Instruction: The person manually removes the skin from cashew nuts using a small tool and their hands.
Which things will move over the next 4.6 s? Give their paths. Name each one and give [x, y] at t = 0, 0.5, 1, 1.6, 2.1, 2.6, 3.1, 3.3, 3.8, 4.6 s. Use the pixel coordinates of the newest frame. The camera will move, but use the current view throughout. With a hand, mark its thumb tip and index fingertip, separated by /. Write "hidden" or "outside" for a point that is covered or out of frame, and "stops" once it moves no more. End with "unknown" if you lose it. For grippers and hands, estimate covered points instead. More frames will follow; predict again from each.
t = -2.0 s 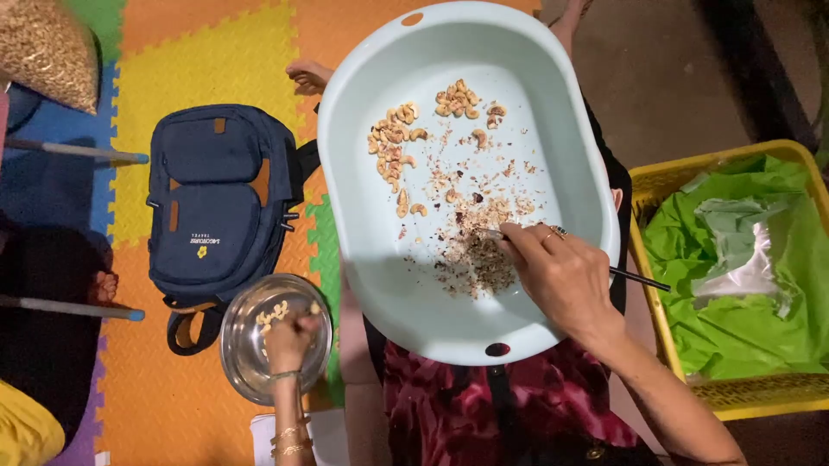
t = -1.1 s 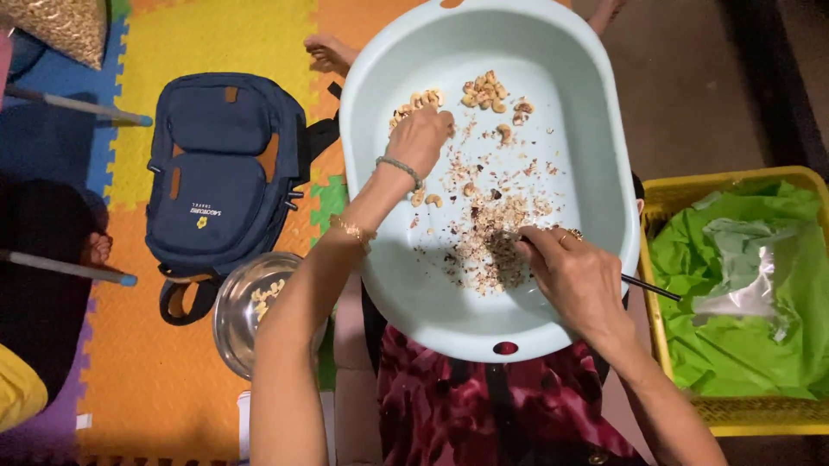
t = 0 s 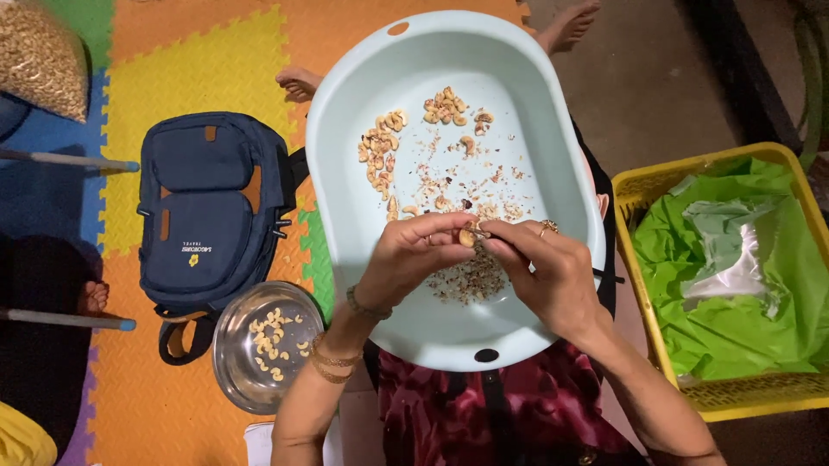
left hand: [464, 256]/[470, 220] [472, 250]/[477, 214] [470, 257]/[476, 223] [470, 259]/[471, 225] [468, 263]/[467, 228] [471, 265]/[468, 231] [477, 263]/[470, 231] [473, 265]/[463, 232] stops
right hand: [493, 241]/[482, 229] [501, 250]/[487, 241] [496, 251]/[487, 244] [496, 236]/[482, 232] [489, 251]/[485, 243] [491, 246]/[487, 243] [495, 235]/[496, 242] [497, 234]/[495, 235] [492, 251]/[488, 248] [493, 255]/[487, 253]

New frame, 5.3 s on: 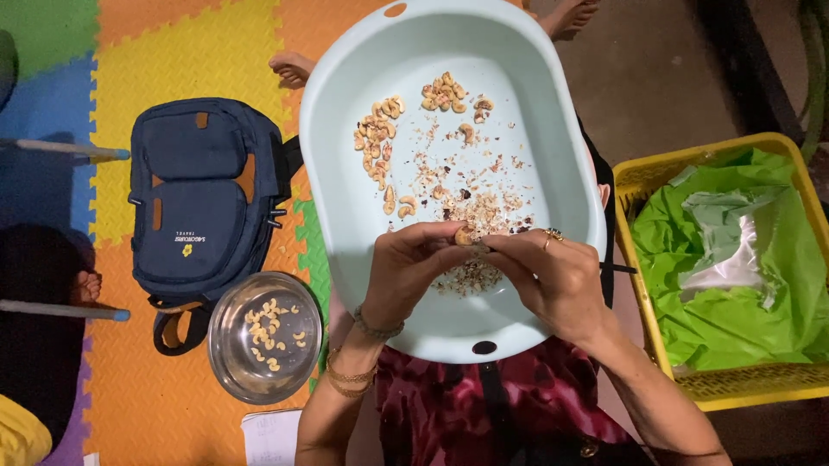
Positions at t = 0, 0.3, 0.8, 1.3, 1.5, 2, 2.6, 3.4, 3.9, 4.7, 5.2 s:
cashew nut: [464, 237] [464, 239] [465, 239] [466, 238] [477, 240] [467, 232] [473, 233] [480, 241] [484, 245] [472, 235] [473, 233]
left hand: [468, 258]/[464, 229] [468, 260]/[465, 232] [477, 260]/[464, 231] [474, 256]/[462, 231] [483, 261]/[474, 235] [481, 249]/[467, 222] [480, 252]/[468, 227] [488, 264]/[477, 239] [492, 269]/[480, 241] [483, 249]/[469, 228] [473, 244]/[470, 221]
right hand: [491, 251]/[490, 246] [490, 243]/[490, 242] [495, 242]/[492, 237] [491, 237]/[486, 232] [500, 222]/[493, 217] [495, 239]/[489, 230] [506, 245]/[502, 241] [507, 235]/[503, 233] [510, 233]/[501, 227] [495, 233]/[495, 232] [502, 236]/[496, 234]

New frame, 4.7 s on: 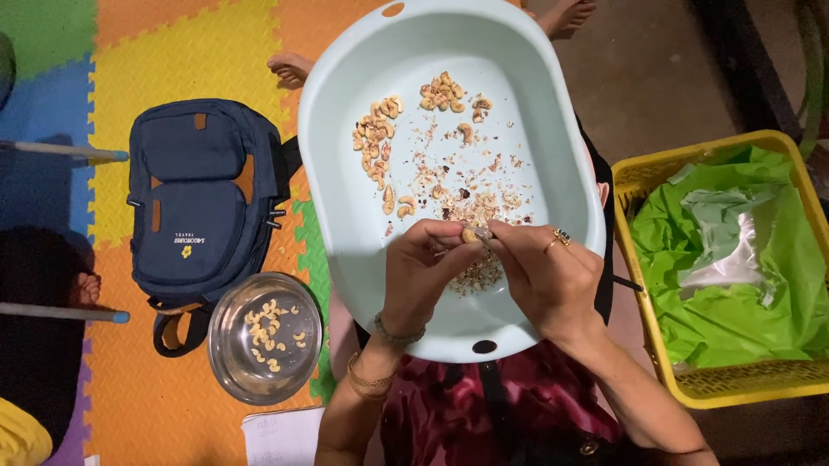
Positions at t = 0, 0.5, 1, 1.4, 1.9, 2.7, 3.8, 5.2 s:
left hand: [482, 250]/[468, 229] [472, 244]/[469, 221] [461, 241]/[472, 221] [468, 244]/[481, 226] [461, 228]/[479, 216] [462, 235]/[469, 214] [453, 229]/[465, 218] [457, 230]/[458, 218]

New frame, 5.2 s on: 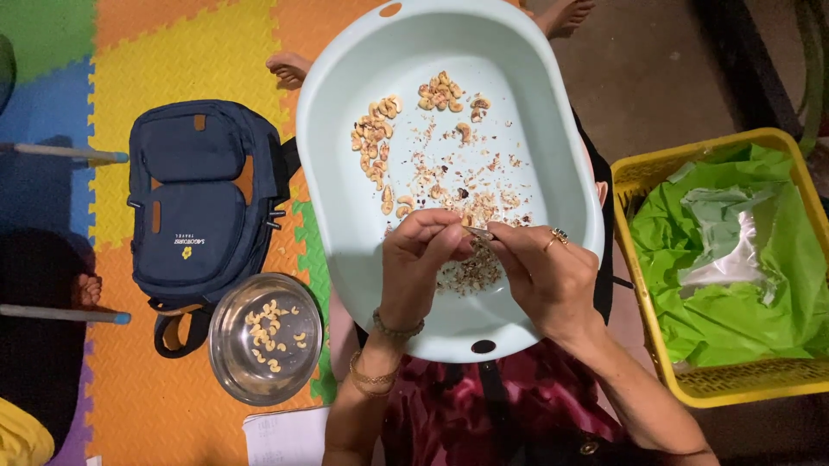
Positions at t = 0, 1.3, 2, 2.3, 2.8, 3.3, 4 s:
small peeling knife with thin black handle: [549, 258] [553, 250] [560, 257] [558, 255] [663, 237] [684, 252] [721, 255]
cashew nut: [465, 224] [483, 247] hidden hidden hidden hidden hidden
left hand: [456, 229]/[457, 217] [472, 256]/[473, 245] [298, 301]/[280, 297] [338, 233]/[337, 222] [347, 222]/[326, 195] [370, 178]/[356, 181] [364, 137]/[359, 135]
right hand: [495, 237]/[492, 236] [495, 228]/[489, 222] [499, 237]/[498, 231] [502, 235]/[498, 229] [604, 195]/[604, 188] [643, 208]/[645, 198] [700, 215]/[707, 205]

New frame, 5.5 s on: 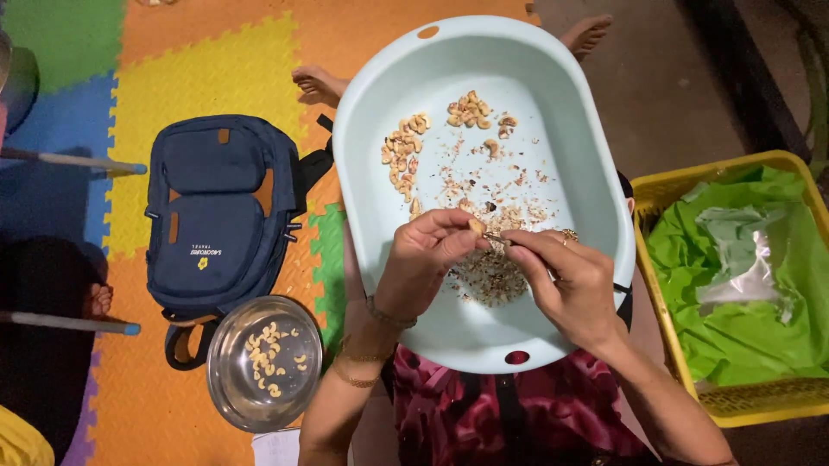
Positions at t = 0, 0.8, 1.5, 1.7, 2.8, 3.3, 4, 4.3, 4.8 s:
cashew nut: [475, 227] [476, 222] [469, 230] [470, 244] [463, 242] [466, 233] [477, 240] stops
left hand: [469, 231]/[471, 219] [462, 229]/[470, 208] [457, 242]/[463, 223] [458, 250]/[464, 230] [457, 252]/[462, 225] [456, 244]/[462, 221] [472, 252]/[476, 220] [467, 247]/[471, 224] [463, 247]/[471, 226]
right hand: [512, 247]/[505, 237] [506, 241]/[499, 229] [496, 242]/[493, 239] [498, 237]/[490, 235] [504, 246]/[496, 236] [499, 248]/[491, 241] [508, 247]/[502, 237] stops

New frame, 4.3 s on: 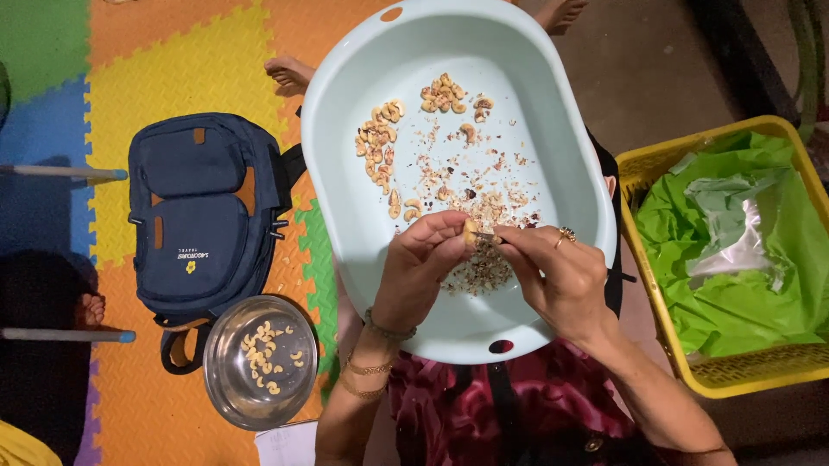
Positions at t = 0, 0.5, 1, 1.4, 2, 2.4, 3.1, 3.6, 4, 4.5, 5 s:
small peeling knife with thin black handle: [553, 256] [555, 257] [559, 252] [578, 253] [575, 255] [569, 248] [551, 258] [547, 260] [551, 262] [562, 261] [561, 262]
cashew nut: [469, 233] [468, 231] [426, 260] hidden hidden hidden hidden hidden hidden hidden hidden
cashew nut: hidden hidden hidden [403, 203] [411, 202] [416, 202] [460, 239] [460, 246] [464, 245] stops
left hand: [461, 242]/[465, 218] [457, 242]/[465, 219] [417, 267]/[419, 248] [277, 322]/[263, 321] [417, 197]/[422, 190] [413, 203]/[422, 194] [451, 257]/[462, 224] [460, 268]/[469, 233] [464, 269]/[471, 233] [466, 266]/[473, 231] [469, 262]/[477, 226]
right hand: [505, 243]/[499, 231] [503, 240]/[497, 232] [506, 234]/[499, 226] [527, 233]/[524, 226] [522, 236]/[517, 228] [511, 232]/[507, 224] [493, 247]/[480, 236] [495, 256]/[479, 244] [513, 251]/[497, 239] stops

